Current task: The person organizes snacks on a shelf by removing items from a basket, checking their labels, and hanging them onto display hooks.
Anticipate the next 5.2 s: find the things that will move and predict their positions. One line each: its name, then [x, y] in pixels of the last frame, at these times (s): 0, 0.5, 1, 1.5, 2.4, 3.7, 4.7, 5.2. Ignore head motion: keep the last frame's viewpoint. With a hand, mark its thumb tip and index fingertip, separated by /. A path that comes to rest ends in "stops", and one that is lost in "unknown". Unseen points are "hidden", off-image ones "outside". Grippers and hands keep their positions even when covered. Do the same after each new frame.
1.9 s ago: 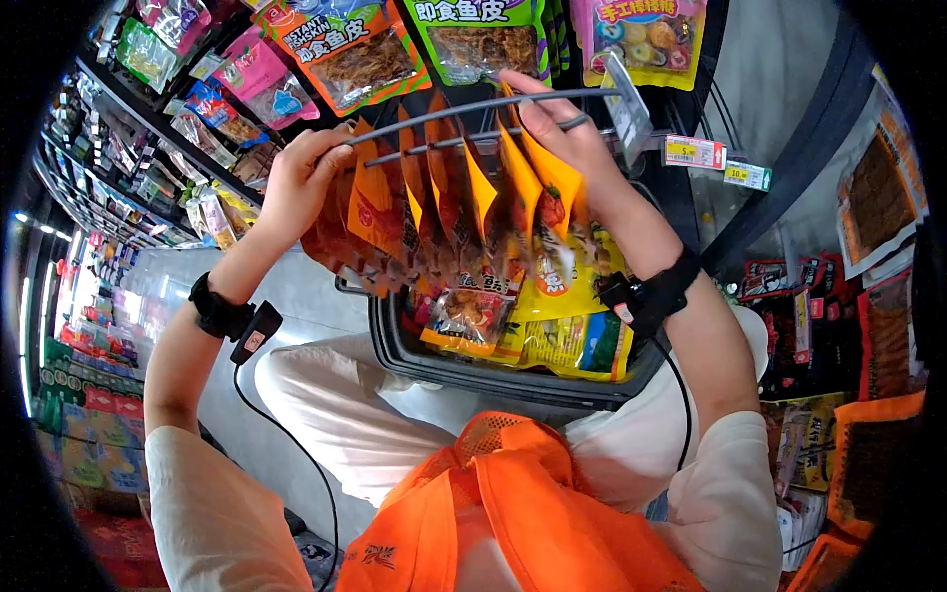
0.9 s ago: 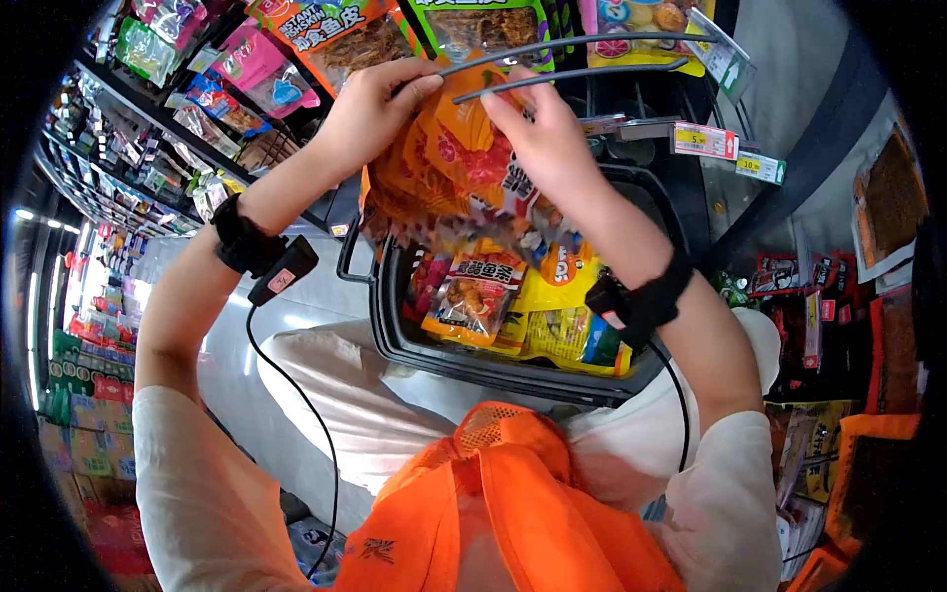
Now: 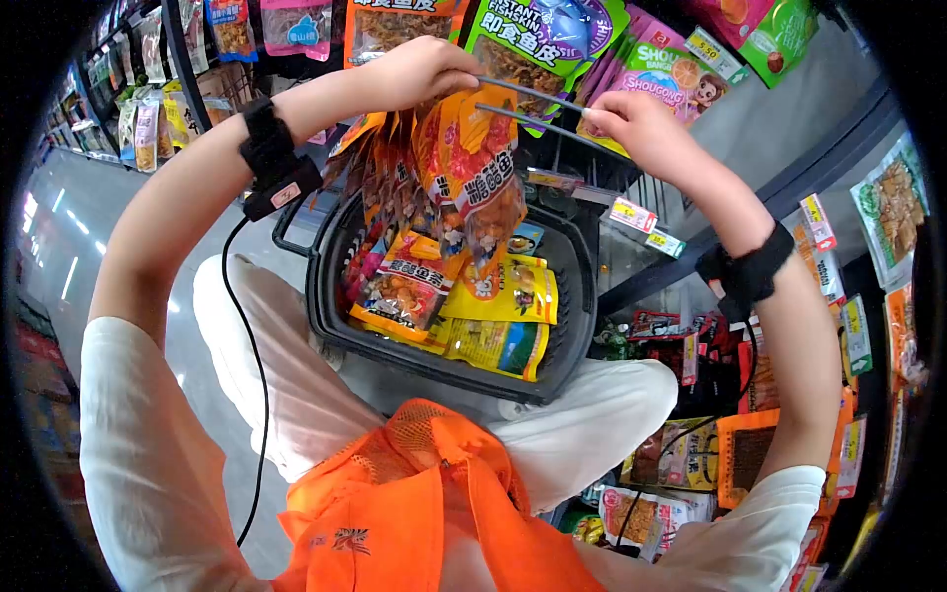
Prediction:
metal display hook with orange snack packets: [441, 148] [430, 131] [468, 139] [511, 147] [482, 138] [465, 147] [454, 108] [480, 127]
left hand: [473, 79]/[472, 70] [367, 90]/[370, 45] [413, 90]/[435, 70] [452, 98]/[462, 74] [416, 38]/[411, 25] [389, 84]/[395, 67] [578, 187]/[570, 146] [520, 254]/[516, 239]
right hand: [591, 111]/[599, 116] [609, 112]/[609, 131] [609, 107]/[606, 128] [623, 121]/[622, 141] [614, 114]/[612, 136] [589, 127]/[586, 148] [569, 93]/[563, 113] [585, 100]/[579, 120]

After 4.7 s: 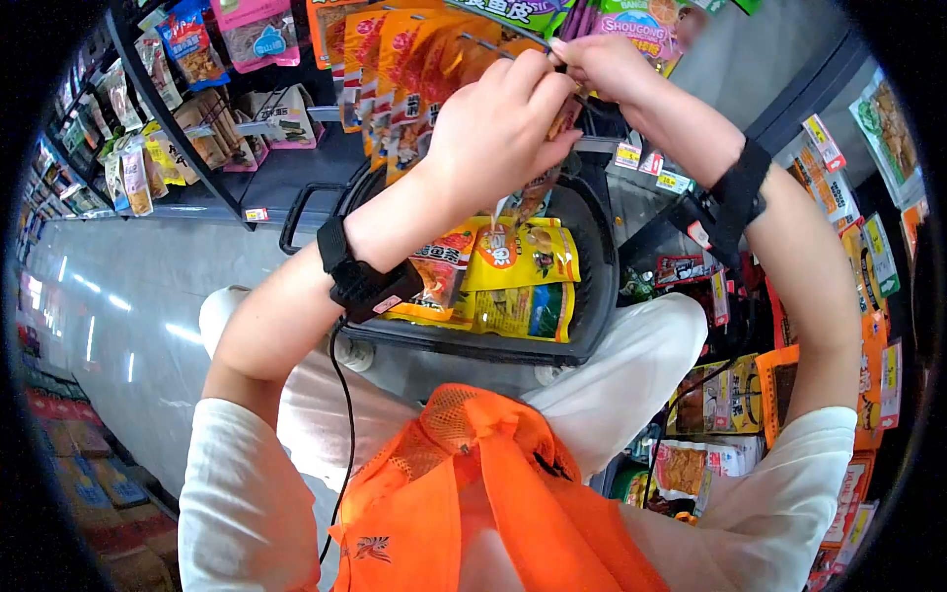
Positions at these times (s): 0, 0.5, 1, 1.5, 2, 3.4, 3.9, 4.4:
metal display hook with orange snack packets: [432, 77] [464, 93] [514, 122] [530, 130] [474, 80] [473, 85] [480, 84] [493, 91]
single orange fish snack packet: [440, 274] [440, 274] [441, 263] [438, 235] [547, 210] [584, 181] [585, 182] [594, 175]
left hand: [576, 131]/[559, 91] [529, 211]/[522, 196] [454, 259]/[422, 261] [417, 232]/[424, 214] [507, 216]/[503, 197] [569, 167]/[545, 167] [569, 169]/[554, 162] [569, 175]/[552, 157]
right hand: [547, 42]/[546, 63] [565, 46]/[564, 67] [611, 66]/[609, 89] [621, 73]/[613, 85] [573, 36]/[569, 50] [547, 36]/[547, 50] [559, 44]/[559, 58] [557, 55]/[558, 71]

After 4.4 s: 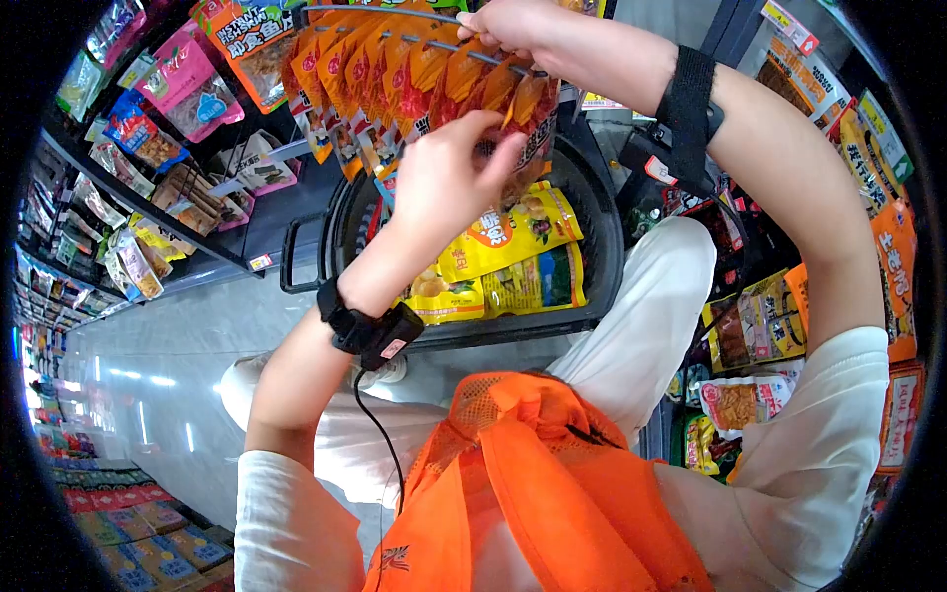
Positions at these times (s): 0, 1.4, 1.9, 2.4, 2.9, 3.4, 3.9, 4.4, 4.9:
metal display hook with orange snack packets: [411, 81] [421, 105] [439, 115] [443, 116] [443, 121] [433, 124] [434, 122] [437, 126] [445, 130]
single orange fish snack packet: [533, 130] [533, 151] [548, 159] [549, 169] [550, 168] [546, 171] [543, 174] [550, 174] [559, 179]
left hand: [510, 139]/[488, 126] [466, 95]/[461, 80] [423, 89]/[412, 72] [456, 94]/[446, 83] [418, 101]/[406, 88] [381, 93]/[364, 81] [396, 105]/[384, 92] [373, 102]/[360, 85] [361, 90]/[346, 81]
right hand: [461, 21]/[469, 37] [462, 37]/[468, 55] [476, 40]/[481, 58] [482, 47]/[485, 67] [478, 53]/[482, 71] [473, 54]/[479, 73] [473, 54]/[480, 72] [479, 56]/[486, 74] [491, 59]/[496, 79]

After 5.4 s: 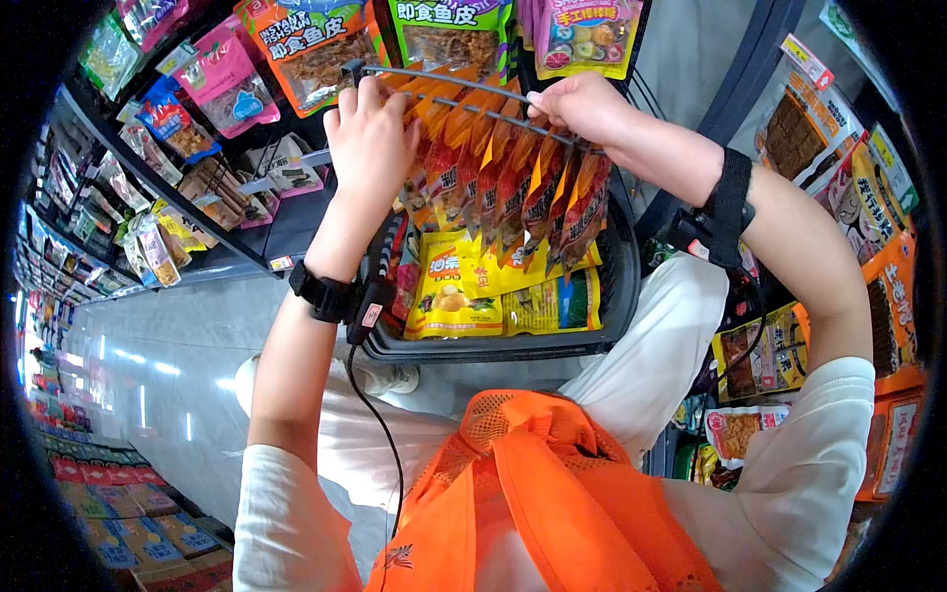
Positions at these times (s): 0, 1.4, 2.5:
metal display hook with orange snack packets: [485, 155] [477, 162] [774, 123]
single orange fish snack packet: [586, 209] [582, 211] [847, 232]
left hand: [412, 117]/[401, 98] [379, 124]/[370, 115] [449, 159]/[444, 155]
right hand: [528, 92]/[533, 112] [528, 100]/[531, 119] [848, 68]/[844, 85]

